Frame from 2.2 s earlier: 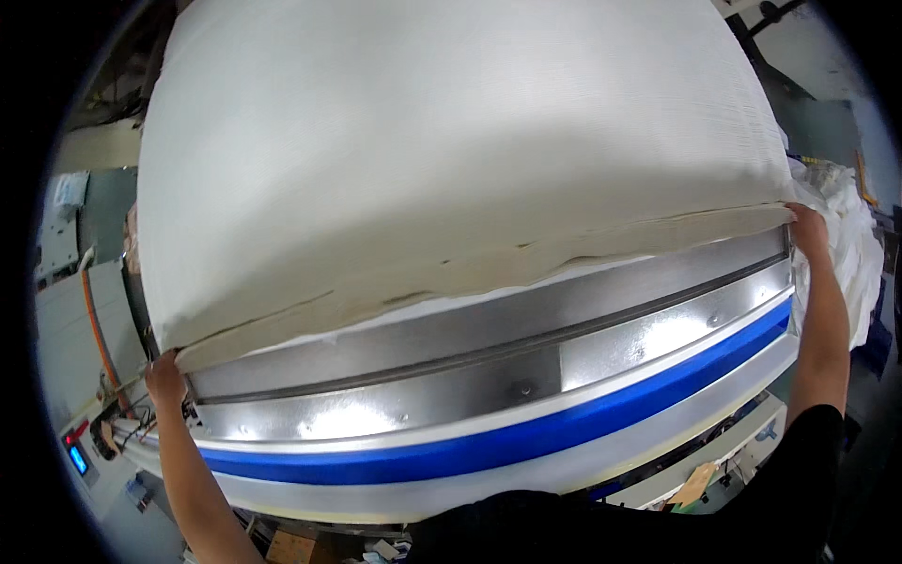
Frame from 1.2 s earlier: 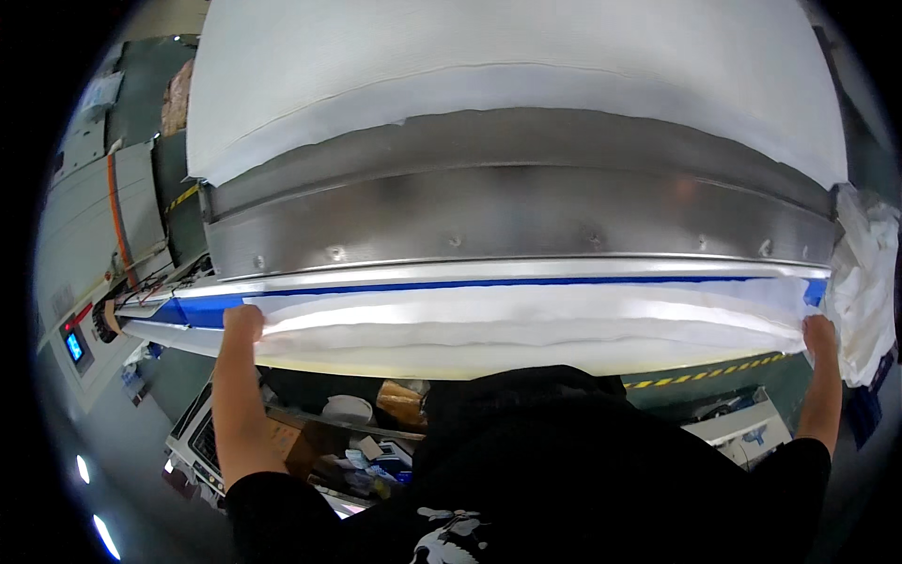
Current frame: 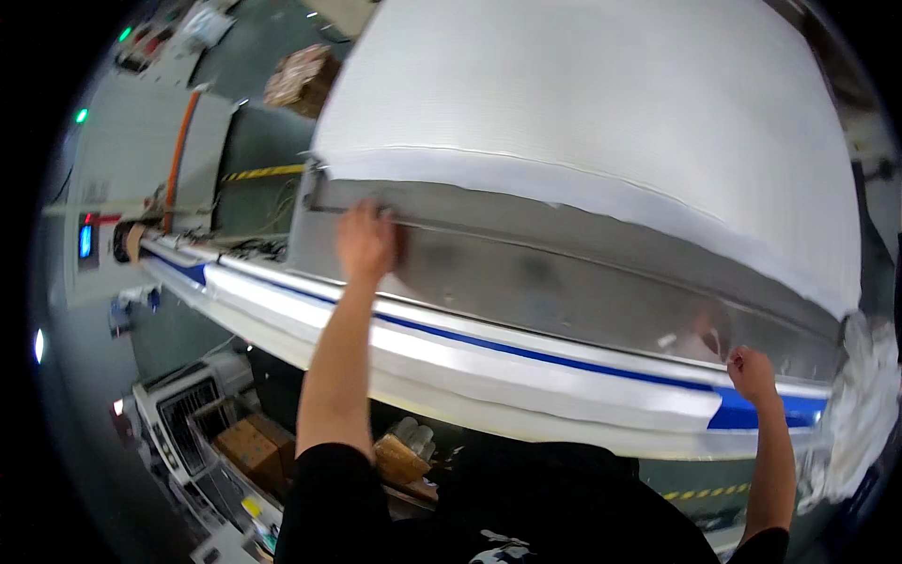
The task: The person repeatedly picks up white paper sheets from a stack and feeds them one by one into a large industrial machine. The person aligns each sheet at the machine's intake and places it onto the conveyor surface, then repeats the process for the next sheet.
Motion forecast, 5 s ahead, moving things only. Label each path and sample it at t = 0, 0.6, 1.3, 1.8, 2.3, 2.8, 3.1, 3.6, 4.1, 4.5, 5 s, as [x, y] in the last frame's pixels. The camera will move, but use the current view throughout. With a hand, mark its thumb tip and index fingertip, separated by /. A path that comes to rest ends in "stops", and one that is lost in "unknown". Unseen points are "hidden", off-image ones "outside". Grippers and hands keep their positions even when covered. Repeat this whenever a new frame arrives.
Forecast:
long bundle of folded white paper: hidden hidden [441, 168] [445, 168] [450, 177] [566, 208] [639, 234] [647, 254] [661, 237] [584, 393] [550, 404]
left hand: [381, 220]/[368, 205] [403, 214]/[389, 198] [348, 162]/[333, 137] [350, 167]/[342, 143] [349, 183]/[342, 168] [330, 190]/[337, 160] [326, 169]/[333, 166] [301, 171]/[301, 172] [261, 173]/[275, 161] [271, 319]/[281, 311] [290, 320]/[286, 315]
right hand: [726, 365]/[730, 363] [375, 134]/[384, 130] [373, 121]/[380, 118] [372, 120]/[380, 117] [370, 126]/[379, 121] [686, 211]/[693, 230] [804, 266]/[799, 284] [831, 320]/[831, 313] [867, 350]/[867, 333] [821, 423]/[819, 417] [802, 438]/[802, 440]

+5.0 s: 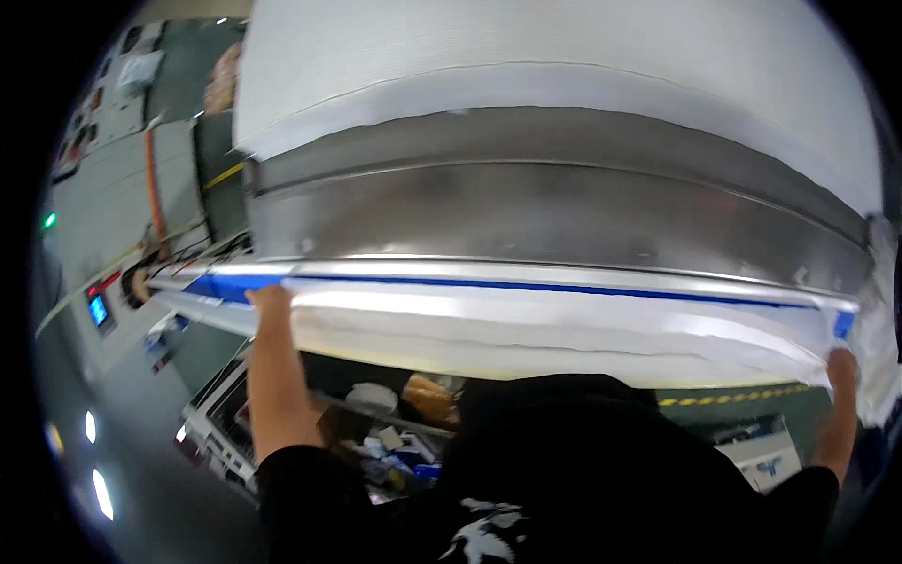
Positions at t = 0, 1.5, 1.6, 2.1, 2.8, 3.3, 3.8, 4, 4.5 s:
long bundle of folded white paper: [550, 327] [301, 311] [301, 311] [301, 311] [301, 311] [301, 311] hidden hidden hidden
long bundle of folded white paper: hidden hidden hidden hidden [377, 101] [453, 111] [567, 109] [627, 122] [627, 134]
left hand: [281, 301]/[278, 298] [337, 165]/[320, 154] [336, 167]/[319, 156] [334, 167]/[316, 154] [280, 137]/[261, 122] [278, 167]/[270, 151] [269, 152]/[274, 138] [257, 150]/[259, 149] [242, 165]/[246, 162]
right hand: [834, 358]/[835, 361] [446, 112]/[460, 106] [329, 102]/[338, 94] [283, 95]/[290, 89] [284, 93]/[291, 88] [343, 108]/[360, 102] [804, 137]/[802, 153] [841, 175]/[840, 180] [863, 222]/[863, 214]

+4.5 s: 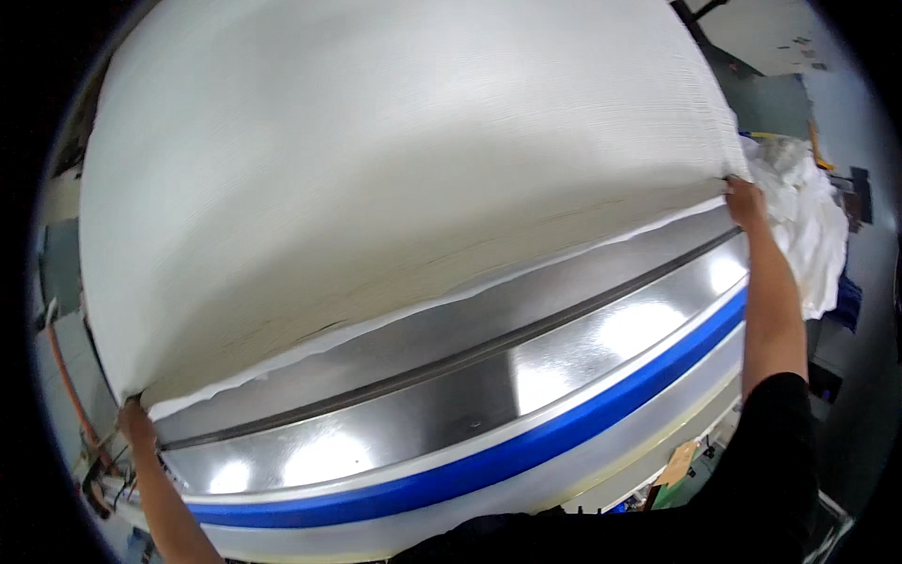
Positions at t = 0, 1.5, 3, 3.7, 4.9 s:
long bundle of folded white paper: [430, 282] [425, 494] [469, 450] [352, 501] [352, 501]
left hand: [135, 405]/[136, 399] [214, 515]/[210, 513] [257, 484]/[248, 473] [293, 493]/[284, 484] [439, 542]/[429, 516]
right hand: [730, 193]/[727, 184] [752, 318]/[752, 318] [655, 397]/[652, 372] [599, 418]/[605, 403] [446, 532]/[431, 523]

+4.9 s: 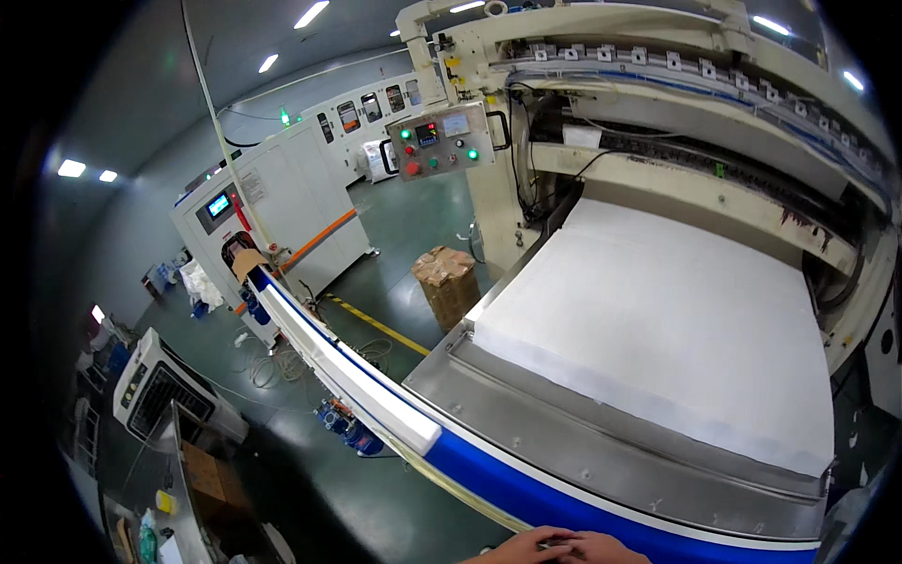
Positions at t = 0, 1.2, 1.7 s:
left hand: [567, 550]/[572, 538] [472, 556]/[475, 554] [482, 556]/[489, 550]
right hand: [563, 558]/[558, 548] outside/[450, 556] outside

